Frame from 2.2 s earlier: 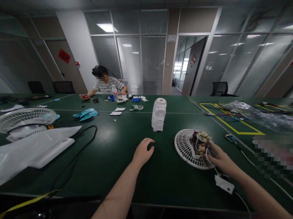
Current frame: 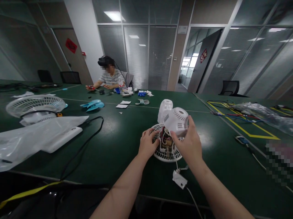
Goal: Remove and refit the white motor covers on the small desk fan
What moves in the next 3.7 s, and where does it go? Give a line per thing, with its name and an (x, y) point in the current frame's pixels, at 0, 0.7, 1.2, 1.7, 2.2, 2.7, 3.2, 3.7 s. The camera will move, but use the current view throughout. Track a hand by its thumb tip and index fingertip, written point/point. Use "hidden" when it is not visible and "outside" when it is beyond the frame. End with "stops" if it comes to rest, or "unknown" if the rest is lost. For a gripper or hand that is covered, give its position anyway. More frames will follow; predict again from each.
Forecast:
small white desk fan with motor and cord: (166, 146) (168, 150) (171, 151) (171, 152) (172, 154) (167, 149) (172, 152) (177, 150)
white vented motor cover: (176, 121) (172, 133) (171, 133) (171, 136) (171, 137) (174, 137) (176, 139) (180, 138)
left hand: (158, 138)/(160, 131) (165, 141)/(162, 128) (168, 146)/(162, 127) (169, 151)/(163, 129) (168, 151)/(163, 130) (155, 137)/(156, 131) (157, 141)/(155, 136) (160, 143)/(158, 136)
right hand: (174, 131)/(190, 115) (169, 144)/(176, 127) (174, 145)/(181, 126) (175, 148)/(181, 128) (176, 149)/(181, 129) (170, 148)/(186, 131) (171, 153)/(188, 133) (173, 154)/(191, 132)

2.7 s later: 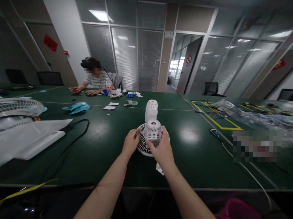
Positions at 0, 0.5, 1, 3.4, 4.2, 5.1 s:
small white desk fan with motor and cord: (146, 142) (150, 144) (154, 142) (169, 136) (150, 138) (186, 143)
white vented motor cover: (153, 131) (155, 133) (158, 132) (161, 131) (157, 130) (201, 138)
left hand: (139, 134)/(140, 129) (141, 137)/(140, 133) (144, 139)/(143, 133) (140, 135)/(137, 134) (140, 136)/(141, 131) (139, 138)/(141, 134)
right hand: (150, 141)/(163, 126) (151, 146)/(165, 127) (153, 146)/(168, 127) (160, 147)/(171, 128) (155, 140)/(166, 124) (196, 146)/(213, 133)

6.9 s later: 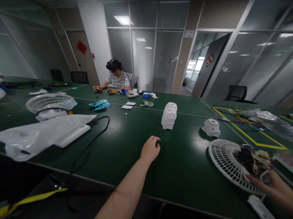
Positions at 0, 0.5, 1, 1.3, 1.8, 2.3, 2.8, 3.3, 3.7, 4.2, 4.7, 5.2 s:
small white desk fan with motor and cord: (199, 151) (180, 146) (172, 144) (172, 143) (171, 144) (172, 145) (169, 147) (168, 147) (170, 148) (175, 152) (177, 151) (173, 147)
white vented motor cover: (170, 111) (170, 111) (170, 111) (169, 111) (171, 110) (184, 127) (179, 133) (176, 134) (175, 137) stops
left hand: (158, 144)/(161, 140) (170, 156)/(169, 140) (163, 147)/(162, 134) (162, 147)/(162, 134) (162, 147)/(162, 134) (165, 149)/(163, 135) (166, 149)/(164, 136) (166, 149)/(166, 136) (166, 149)/(166, 136) (172, 151)/(167, 132) (173, 152)/(167, 133) (157, 139)/(157, 132)

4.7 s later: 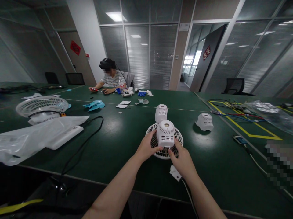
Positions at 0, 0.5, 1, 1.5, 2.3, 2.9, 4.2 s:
small white desk fan with motor and cord: (164, 147) (159, 143) (208, 153) (228, 153) (228, 153) (220, 152) (161, 138)
white vented motor cover: (166, 134) (165, 133) (223, 146) (240, 138) (207, 116) stops
left hand: (162, 148)/(157, 130) (148, 136)/(147, 129) (148, 139)/(149, 131) (149, 139)/(150, 132) (149, 139)/(150, 132) (150, 141)/(152, 133) (158, 146)/(154, 130)
right hand: (170, 149)/(173, 136) (161, 144)/(175, 128) (217, 156)/(243, 143) (238, 146)/(260, 136) (200, 118)/(213, 113) (227, 160)/(233, 147) (159, 113)/(168, 109)

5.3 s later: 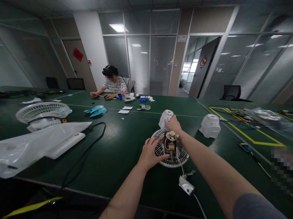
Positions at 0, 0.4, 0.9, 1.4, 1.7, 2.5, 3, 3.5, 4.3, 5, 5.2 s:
small white desk fan with motor and cord: (170, 148) (170, 147) (171, 149) (171, 149) (172, 149) (171, 149) (170, 148) (170, 152) (167, 153) stops
white vented motor cover: (167, 118) (168, 117) (167, 119) (167, 119) (169, 116) (166, 119) (167, 117) (176, 131) (175, 141) (176, 143) (176, 144)
right hand: (166, 120)/(172, 116) (166, 121)/(174, 113) (167, 121)/(172, 118) (165, 122)/(173, 116) (168, 119)/(176, 115) (165, 122)/(172, 118) (165, 118)/(173, 116) (174, 140)/(189, 124) (171, 152)/(181, 135) (172, 157)/(182, 137) (172, 158)/(190, 140)

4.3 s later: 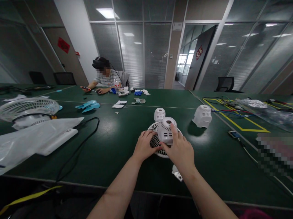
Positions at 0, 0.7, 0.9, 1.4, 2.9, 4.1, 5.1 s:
small white desk fan with motor and cord: (160, 143) (159, 142) (160, 142) (161, 143) (226, 146) (230, 145) (160, 136)
white vented motor cover: (167, 131) (168, 133) (168, 133) (169, 133) (242, 138) (204, 109) (204, 109)
left hand: (161, 146)/(158, 133) (161, 147)/(157, 132) (158, 142)/(157, 132) (150, 137)/(153, 133) (152, 138)/(154, 133) (152, 138)/(154, 133) (157, 143)/(153, 127)
right hand: (164, 141)/(172, 124) (164, 146)/(174, 127) (165, 147)/(182, 129) (166, 144)/(178, 133) (238, 144)/(263, 137) (239, 147)/(253, 137) (166, 116)/(167, 114)

